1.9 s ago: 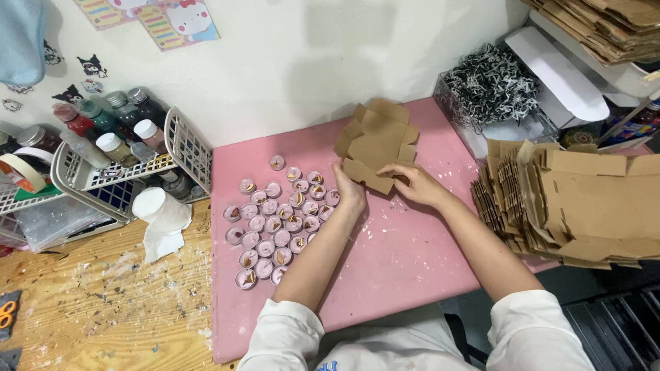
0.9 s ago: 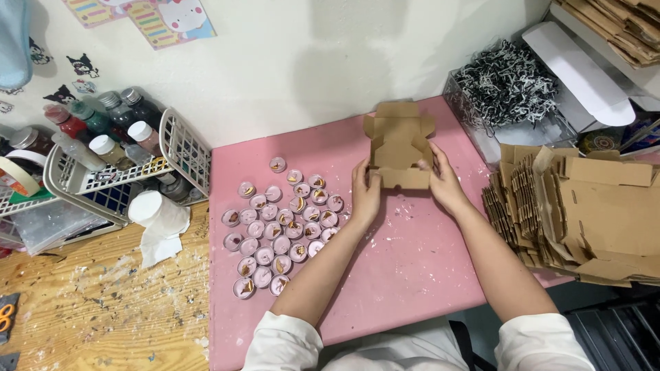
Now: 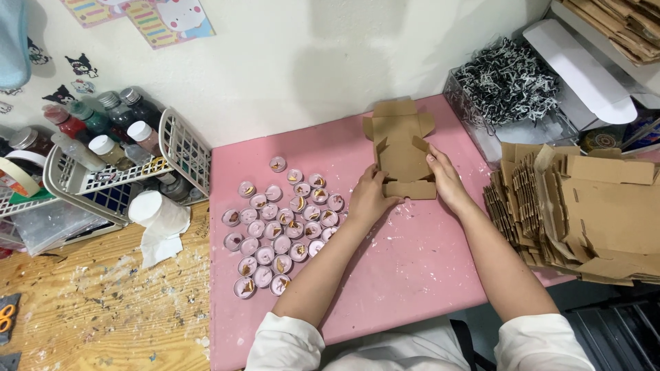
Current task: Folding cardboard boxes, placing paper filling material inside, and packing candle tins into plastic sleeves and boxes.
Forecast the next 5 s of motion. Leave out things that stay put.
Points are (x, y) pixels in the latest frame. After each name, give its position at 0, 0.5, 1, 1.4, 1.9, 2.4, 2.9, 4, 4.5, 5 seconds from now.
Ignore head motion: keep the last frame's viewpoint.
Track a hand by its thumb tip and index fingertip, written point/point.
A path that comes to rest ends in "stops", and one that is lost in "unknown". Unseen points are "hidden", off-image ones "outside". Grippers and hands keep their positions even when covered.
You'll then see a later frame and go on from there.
bunch of black and white shredded paper: hidden hidden hidden hidden hidden hidden hidden (505, 94) (487, 107) (405, 105)
left hand: (402, 201)/(386, 174) (395, 179)/(372, 152) (387, 184)/(382, 167) (388, 185)/(383, 175) (386, 185)/(387, 173) (385, 189)/(389, 180) (402, 194)/(403, 171) (506, 114)/(507, 66) (477, 105)/(484, 96) (400, 101)/(403, 94)
right hand: (430, 157)/(429, 145) (425, 161)/(429, 146) (408, 184)/(413, 164) (408, 186)/(412, 174) (407, 189)/(411, 174) (402, 189)/(405, 183) (411, 184)/(416, 162) (513, 95)/(509, 84) (501, 119)/(499, 108) (527, 123)/(530, 88)

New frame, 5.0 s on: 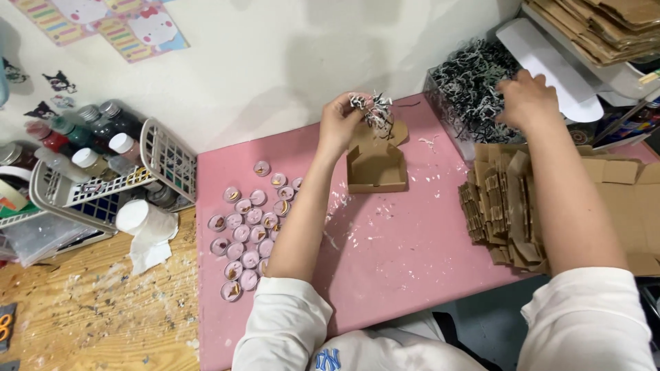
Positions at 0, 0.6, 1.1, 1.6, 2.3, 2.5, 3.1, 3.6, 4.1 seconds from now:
bunch of black and white shredded paper: (373, 110) (368, 153) (373, 167) (376, 155) (381, 164) (384, 168) (377, 167) (380, 169) (380, 172)
left hand: (368, 106)/(370, 99) (355, 152)/(360, 137) (358, 169)/(363, 153) (364, 149)/(365, 139) (387, 172)/(379, 178) (371, 167)/(373, 155) (378, 178)/(369, 180) (374, 162)/(369, 168) (376, 174)/(369, 156)
right hand: (492, 123)/(494, 90) (393, 149)/(388, 143) (392, 176)/(378, 166) (391, 146)/(389, 145) (427, 141)/(426, 140) (421, 141)/(420, 139) (403, 170)/(387, 171) (400, 169)/(392, 168) (390, 170)/(378, 163)

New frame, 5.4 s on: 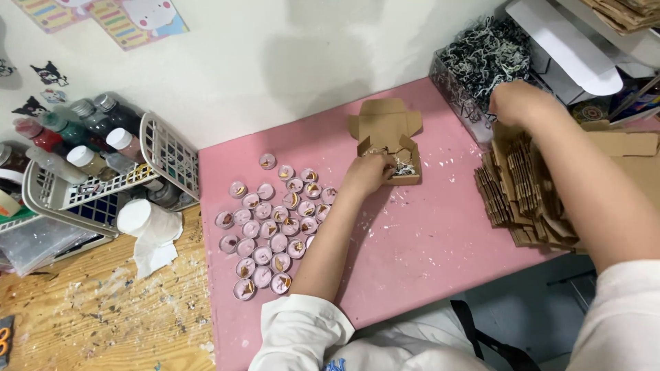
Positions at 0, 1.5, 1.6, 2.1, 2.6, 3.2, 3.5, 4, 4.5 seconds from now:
bunch of black and white shredded paper: (399, 166) (397, 181) (388, 178) stops
clear plastic sleeve: hidden (483, 92) (467, 87) (381, 173) (367, 167) (368, 178) (367, 184) (383, 186) (319, 139)
left hand: (388, 171)/(392, 167) (395, 159)/(389, 142) (387, 150)/(380, 134) (373, 152)/(378, 128) (362, 140)/(345, 134) (367, 142)/(362, 137) (370, 148)/(366, 142) (372, 161)/(371, 147) (302, 126)/(296, 125)
right hand: (498, 122)/(492, 116) (479, 89)/(484, 85) (462, 77)/(470, 70) (377, 153)/(381, 129) (379, 151)/(379, 130) (380, 146)/(379, 137) (380, 153)/(376, 154) (380, 156)/(377, 155) (349, 203)/(343, 194)

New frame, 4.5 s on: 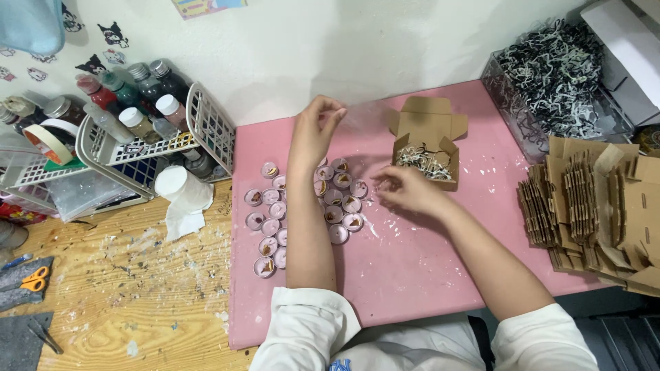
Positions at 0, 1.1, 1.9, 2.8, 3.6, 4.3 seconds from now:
clear plastic sleeve: (360, 126) (377, 135) (455, 196) (458, 188) (482, 136) (475, 143)
pink candle tin: (359, 189) (420, 134) (431, 151) (417, 177) (458, 145) (462, 151)
left hand: (344, 111)/(339, 109) (360, 123)/(357, 122) (414, 169)/(414, 168) (413, 159)/(411, 155) (402, 136)/(400, 122) (402, 143)/(397, 144)
right hand: (379, 195)/(374, 186) (420, 149)/(430, 118) (433, 163)/(429, 135) (430, 164)/(422, 146) (452, 140)/(453, 130) (453, 148)/(455, 135)

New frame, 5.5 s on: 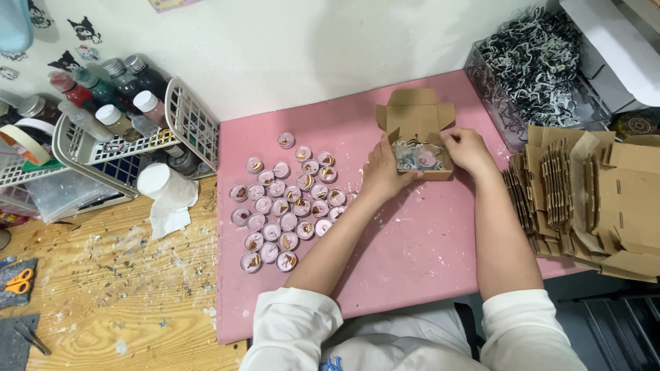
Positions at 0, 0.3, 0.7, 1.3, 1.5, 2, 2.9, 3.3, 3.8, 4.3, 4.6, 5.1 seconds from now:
small brown cardboard box: (418, 142) (419, 149) (413, 140) (409, 141) (408, 143) (404, 146) (403, 149) (403, 147) (430, 109) (454, 67) (459, 67) (451, 73)
left hand: (421, 177)/(385, 132) (420, 192)/(389, 140) (417, 187)/(379, 138) (406, 171)/(364, 135) (406, 173)/(368, 135) (400, 174)/(365, 143) (391, 162)/(375, 145) (393, 165)/(379, 145) (409, 134)/(414, 114) (436, 98)/(441, 78) (443, 108)/(448, 74) (531, 146)/(534, 135)
right hand: (444, 136)/(444, 134) (440, 141)/(440, 141) (442, 135)/(437, 134) (434, 131)/(428, 129) (427, 141)/(428, 115) (415, 158)/(422, 127) (421, 160)/(422, 140) (412, 166)/(418, 143) (436, 139)/(440, 116) (458, 104)/(465, 73) (452, 103)/(467, 70) (533, 112)/(539, 83)

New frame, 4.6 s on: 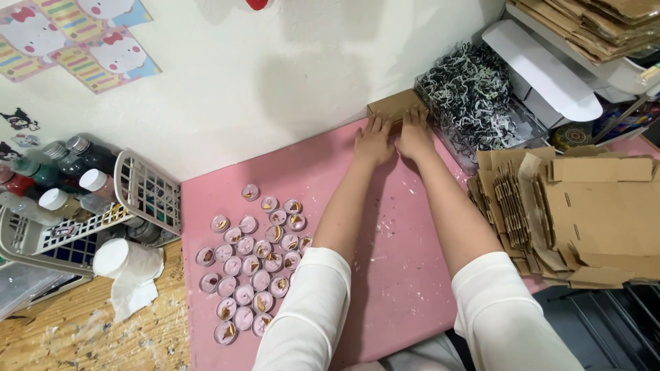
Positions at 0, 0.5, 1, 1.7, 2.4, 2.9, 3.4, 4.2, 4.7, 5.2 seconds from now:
small brown cardboard box: (397, 108) (387, 120) stops
larger brown cardboard box blank: (610, 214) (610, 214) (610, 214) (587, 201) (567, 207) (466, 123) (313, 197) (342, 214) (352, 222) (336, 211)
left hand: (392, 146)/(389, 115) (470, 179)/(470, 170) (495, 222)/(498, 198) (488, 227)/(490, 184) (474, 192)/(461, 158) (474, 192)/(471, 166) (292, 203)/(298, 176) (317, 207)/(306, 185) (347, 234)/(313, 185) (342, 229)/(307, 192)
right hand: (399, 139)/(407, 108) (459, 154)/(461, 126) (510, 196)/(517, 189) (494, 182)/(492, 178) (481, 180)/(477, 177) (446, 198)/(441, 191) (361, 249)/(349, 242) (370, 222)/(380, 169) (389, 216)/(378, 177) (390, 205)/(374, 176)

